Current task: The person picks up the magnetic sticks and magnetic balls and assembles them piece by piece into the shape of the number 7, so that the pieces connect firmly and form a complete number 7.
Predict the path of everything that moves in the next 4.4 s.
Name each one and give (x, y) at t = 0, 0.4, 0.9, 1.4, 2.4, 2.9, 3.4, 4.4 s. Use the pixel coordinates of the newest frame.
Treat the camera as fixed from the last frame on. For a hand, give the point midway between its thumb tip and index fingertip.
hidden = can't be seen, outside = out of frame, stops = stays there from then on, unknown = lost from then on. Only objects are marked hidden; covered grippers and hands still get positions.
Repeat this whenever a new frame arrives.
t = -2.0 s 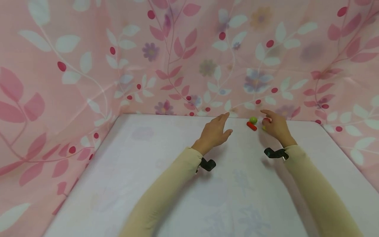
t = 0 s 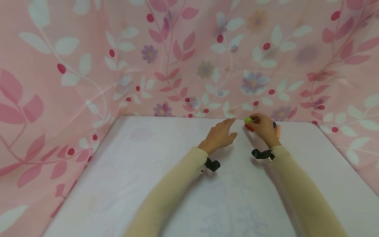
green magnetic ball: (248, 120) (242, 121) (234, 125) (222, 132) (201, 144) (198, 146) (199, 145) (189, 143)
left hand: (235, 126) (228, 124) (221, 128) (209, 135) (192, 142) (194, 145) (198, 145) (189, 144)
right hand: (247, 120) (241, 121) (232, 124) (221, 132) (201, 144) (198, 146) (211, 141) (223, 144)

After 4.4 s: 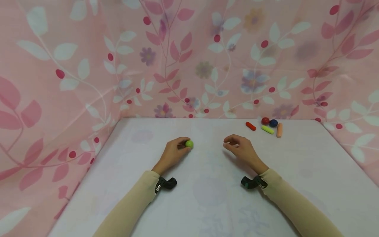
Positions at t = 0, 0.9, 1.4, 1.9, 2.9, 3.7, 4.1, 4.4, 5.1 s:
red magnetic stick: (250, 126) (250, 126) (250, 126) (250, 126) (249, 125) (250, 125) (248, 123) (244, 123) (235, 125)
right hand: (224, 144) (228, 140) (239, 129) (251, 125) (252, 125) (251, 126) (250, 123) (246, 123) (237, 126)

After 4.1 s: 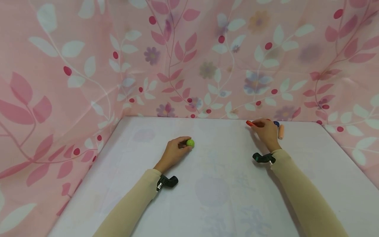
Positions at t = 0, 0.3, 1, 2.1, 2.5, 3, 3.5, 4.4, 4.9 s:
red magnetic stick: (250, 124) (247, 124) (238, 126) (220, 133) (216, 135) (212, 136) (207, 139) (203, 142) (201, 142)
right hand: (252, 124) (248, 124) (239, 126) (220, 133) (216, 135) (212, 137) (207, 140) (203, 143) (201, 143)

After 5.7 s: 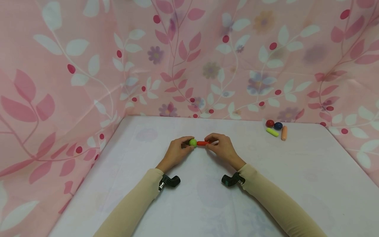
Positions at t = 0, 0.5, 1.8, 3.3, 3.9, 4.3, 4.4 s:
right hand: (204, 143) (205, 143) (227, 134) (253, 119) (266, 115) (273, 116) (276, 117)

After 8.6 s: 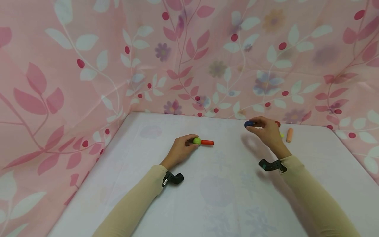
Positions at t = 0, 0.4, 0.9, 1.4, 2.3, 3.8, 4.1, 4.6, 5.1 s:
blue magnetic ball: (249, 124) (242, 128) (235, 132) (229, 135) (222, 140) stops
right hand: (247, 124) (241, 128) (233, 132) (227, 135) (221, 140) stops

